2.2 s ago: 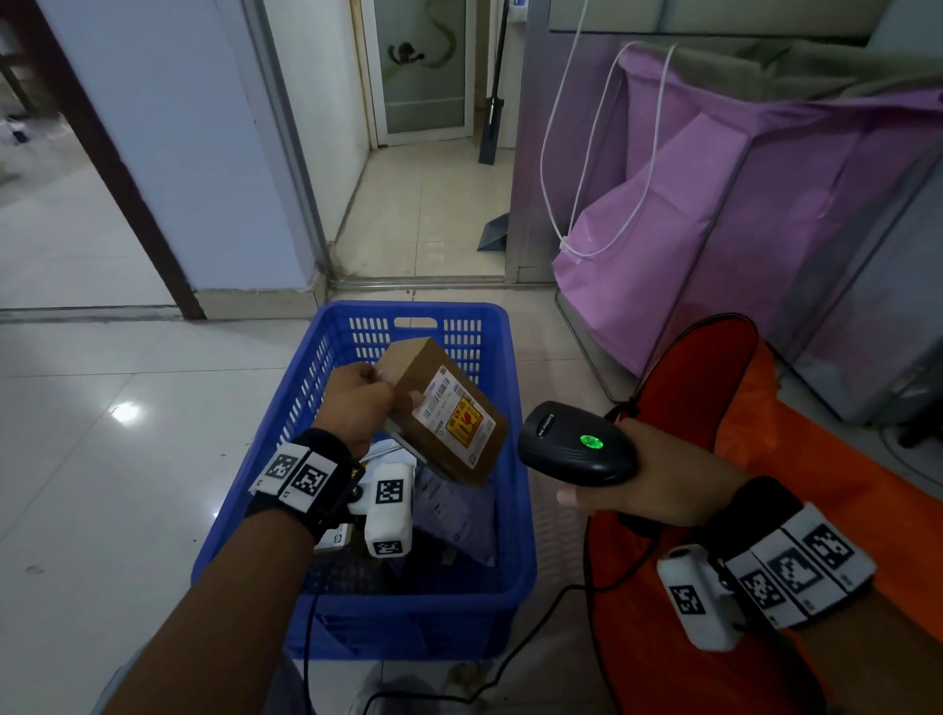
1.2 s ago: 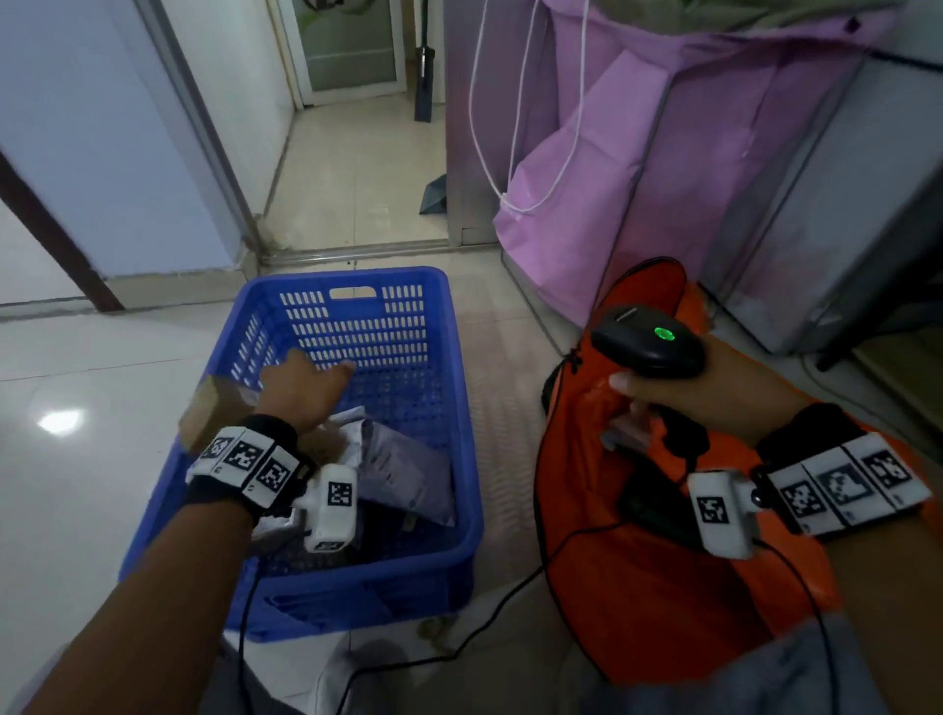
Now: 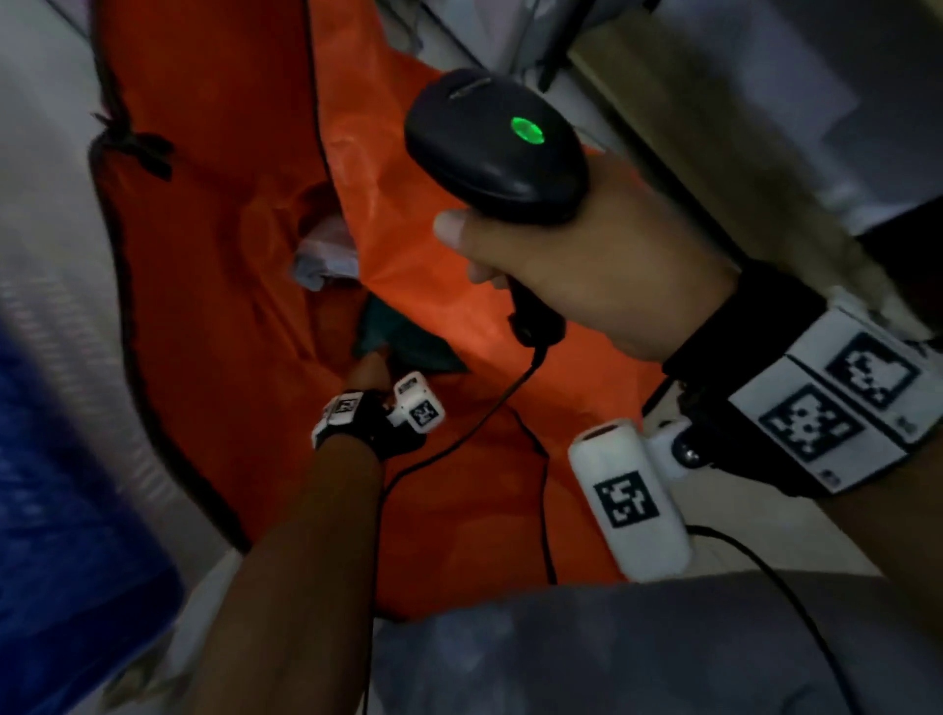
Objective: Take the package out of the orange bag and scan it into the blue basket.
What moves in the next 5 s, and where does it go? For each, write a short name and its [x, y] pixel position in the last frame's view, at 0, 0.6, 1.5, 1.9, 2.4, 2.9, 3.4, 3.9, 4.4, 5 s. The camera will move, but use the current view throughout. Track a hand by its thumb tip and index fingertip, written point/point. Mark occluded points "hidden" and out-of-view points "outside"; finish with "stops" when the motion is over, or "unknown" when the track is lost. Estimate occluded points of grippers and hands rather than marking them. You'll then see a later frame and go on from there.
black barcode scanner: [497, 147] [539, 54] hidden hidden hidden hidden hidden hidden [372, 99] [566, 157]
green plastic mailer: [405, 339] [370, 274] hidden hidden hidden hidden hidden hidden hidden hidden
left hand: [400, 358]/[374, 358] [384, 256]/[347, 279] unknown
right hand: [454, 223]/[479, 250] [460, 137]/[494, 179] unknown

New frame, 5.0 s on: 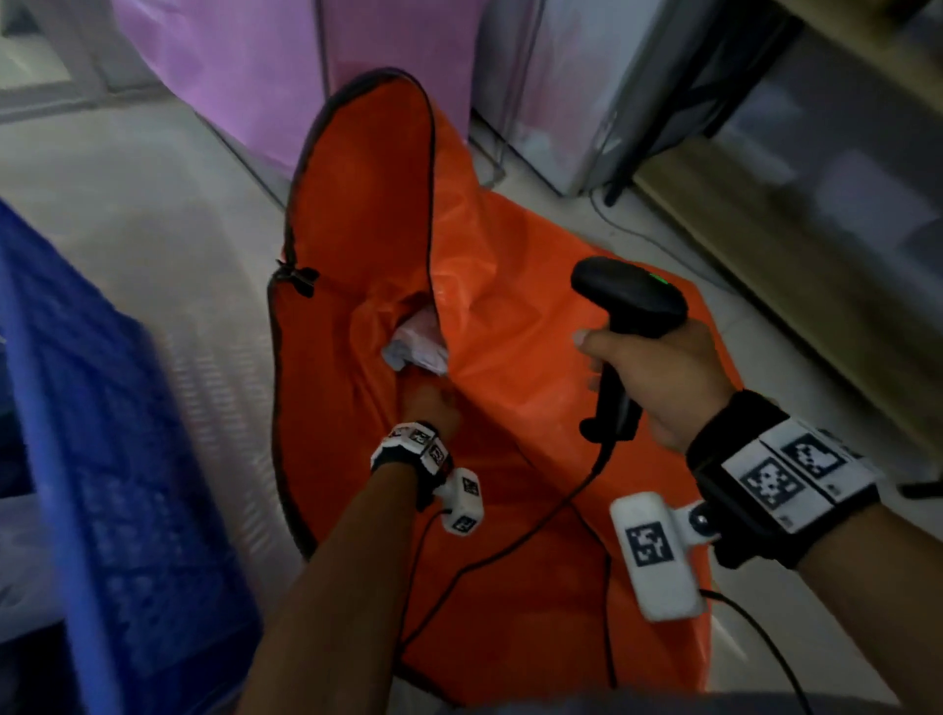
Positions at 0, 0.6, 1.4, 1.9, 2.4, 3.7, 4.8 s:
black barcode scanner: [629, 299] [620, 299] [708, 286] [758, 267] [730, 276] [682, 288] hidden
large cardboard box: hidden hidden [554, 432] [554, 432] [543, 445] [428, 342] hidden
white mailer with yellow sticker: [417, 343] [427, 327] [578, 182] [544, 365] [531, 387] [554, 461] [554, 461]
large orange zippered bag: [486, 413] [486, 413] [502, 400] [514, 409] [503, 395] [557, 397] hidden
left hand: [452, 401]/[450, 416] [452, 348]/[453, 352] [597, 199]/[591, 203] [485, 405]/[482, 407] [501, 425]/[481, 401] [415, 331]/[399, 367] unknown
right hand: [574, 336]/[590, 338] [573, 340]/[589, 349] [668, 289]/[673, 308] [719, 255]/[708, 286] [697, 266]/[693, 292] [635, 273]/[633, 307] unknown

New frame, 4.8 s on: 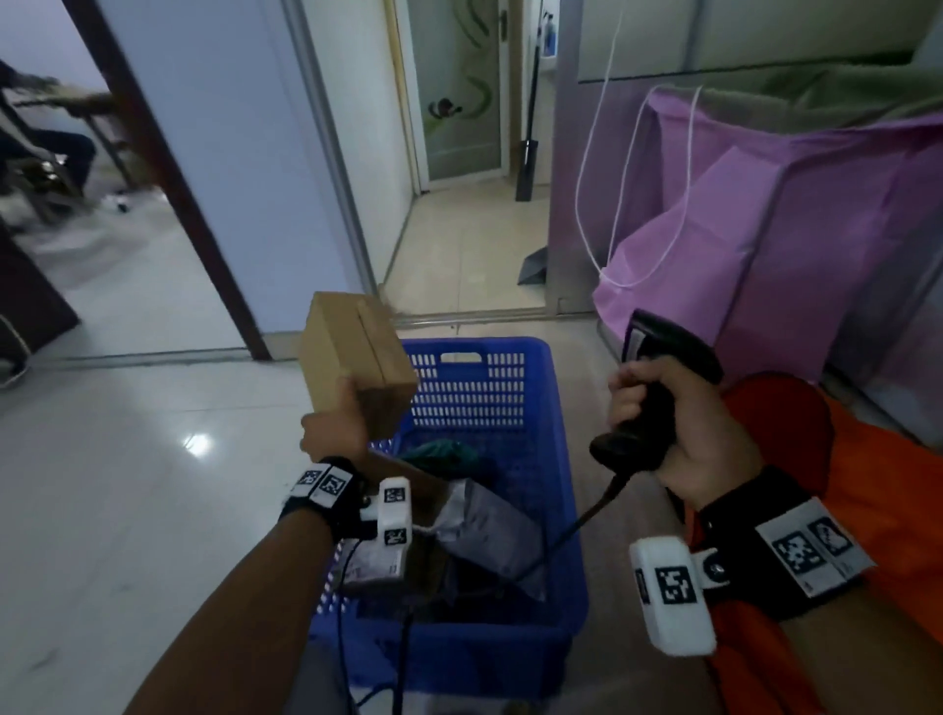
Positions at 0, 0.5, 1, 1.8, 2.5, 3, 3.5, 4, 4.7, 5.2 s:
black barcode scanner: [666, 358] [553, 402] [582, 409] [601, 438] [589, 480] [605, 482] [642, 461] [792, 454] outside [929, 547]
large cardboard box: [357, 361] [436, 372] [432, 403] [423, 413] [433, 442] [423, 447] [424, 501] [494, 583] stops
left hand: [354, 375]/[327, 405] [336, 364]/[393, 390] [359, 375]/[398, 410] [359, 415]/[378, 382] [361, 390]/[396, 415] [354, 397]/[390, 426] [365, 399]/[361, 442] [620, 530]/[604, 532] outside outside
right hand: [627, 367]/[633, 372] [523, 431]/[528, 426] [552, 443]/[554, 425] [599, 473]/[622, 476] [622, 515]/[615, 498] [628, 505]/[632, 496] [656, 490]/[681, 488] [776, 486]/[829, 504] [928, 590]/outside [918, 590]/outside

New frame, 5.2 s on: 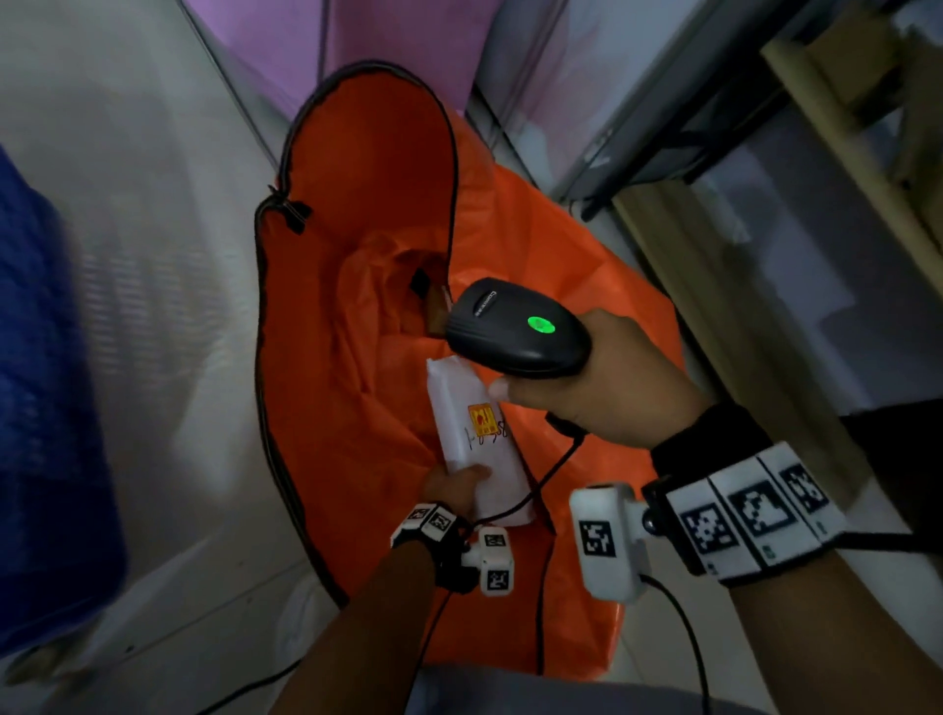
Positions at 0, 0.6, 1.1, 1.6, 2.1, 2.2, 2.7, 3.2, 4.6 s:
black barcode scanner: [519, 330] [601, 216] hidden hidden hidden hidden hidden hidden [617, 242]
white mailer with yellow sticker: [480, 438] [357, 317] hidden hidden hidden hidden hidden hidden outside
left hand: [493, 473]/[482, 472] [306, 359]/[341, 340] unknown
right hand: [500, 388]/[565, 391] [521, 260]/[535, 259] unknown

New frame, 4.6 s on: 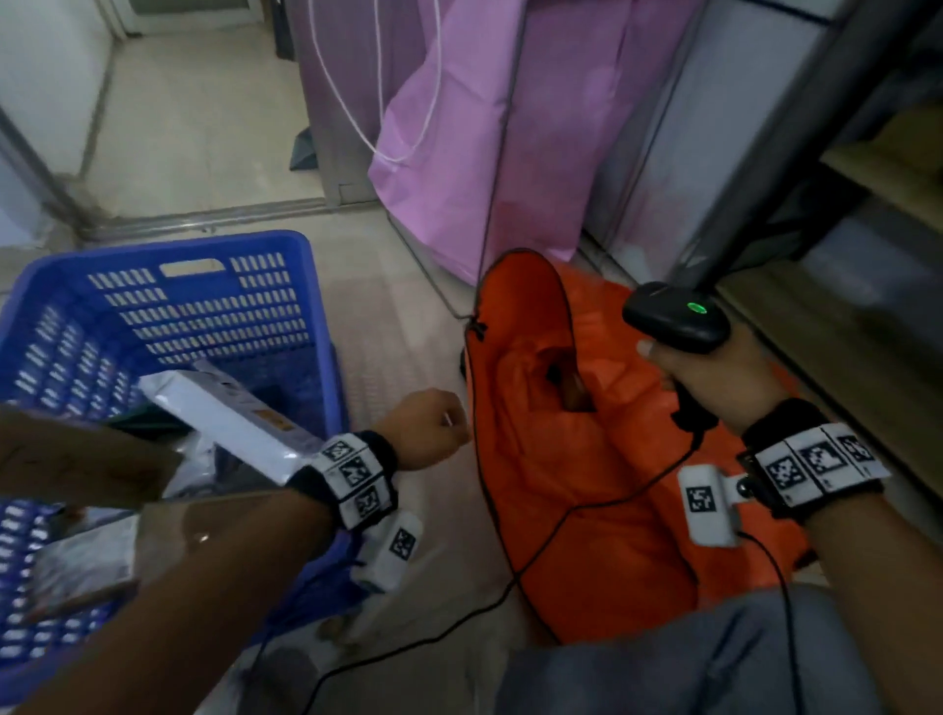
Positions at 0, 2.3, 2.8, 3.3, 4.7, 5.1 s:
black barcode scanner: [676, 318] [620, 393] [653, 356] [700, 304] [298, 350] [284, 376]
small cardboard box with white label: hidden [592, 382] [623, 374] [667, 362] [185, 337] [140, 335]
large orange zippered bag: [611, 450] [590, 421] [598, 428] [608, 437] [416, 481] [416, 481]
left hand: [472, 428]/[461, 438] [459, 478]/[458, 476] unknown
right hand: [644, 346]/[660, 347] [596, 362]/[582, 372] unknown

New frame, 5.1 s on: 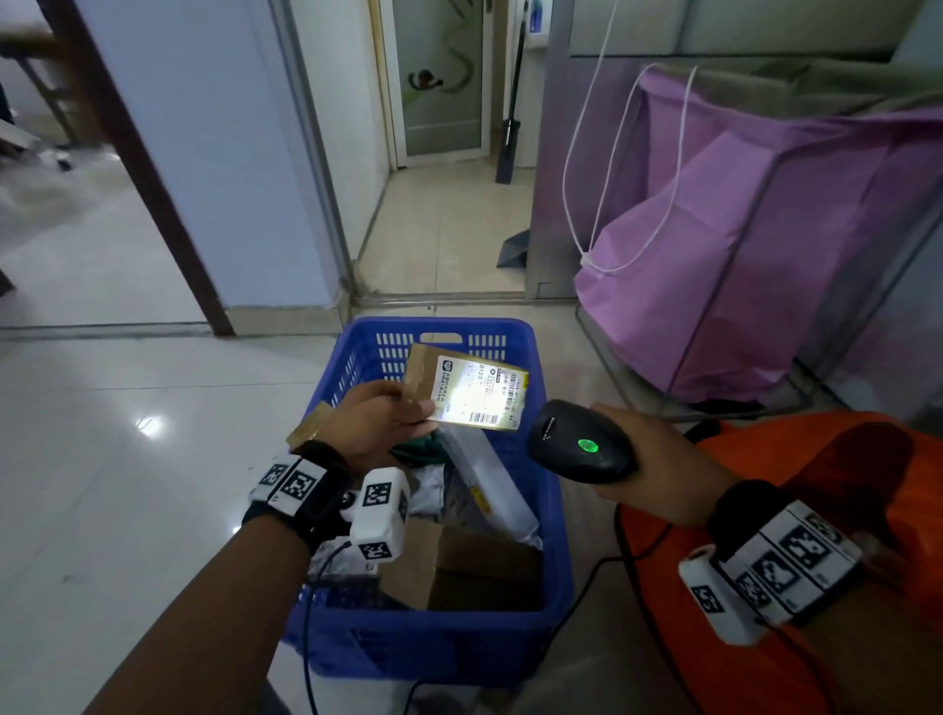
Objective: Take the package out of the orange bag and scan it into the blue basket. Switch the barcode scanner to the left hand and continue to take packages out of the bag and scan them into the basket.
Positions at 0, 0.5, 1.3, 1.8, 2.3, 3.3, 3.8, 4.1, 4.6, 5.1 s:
black barcode scanner: [581, 442] [607, 459] [644, 425] [636, 425] [768, 398] outside outside outside outside outside
small cardboard box with white label: [466, 389] [457, 384] [455, 380] [456, 379] [411, 497] hidden hidden hidden hidden hidden
left hand: [434, 410]/[438, 410] [427, 405]/[430, 406] [425, 419]/[426, 405] [424, 419]/[426, 409] [407, 450]/[358, 426] outside outside outside outside outside
right hand: [591, 481]/[587, 456] [609, 495]/[615, 475] [622, 493]/[625, 470] [614, 486]/[625, 470] [723, 439]/[735, 445] outside outside outside outside outside

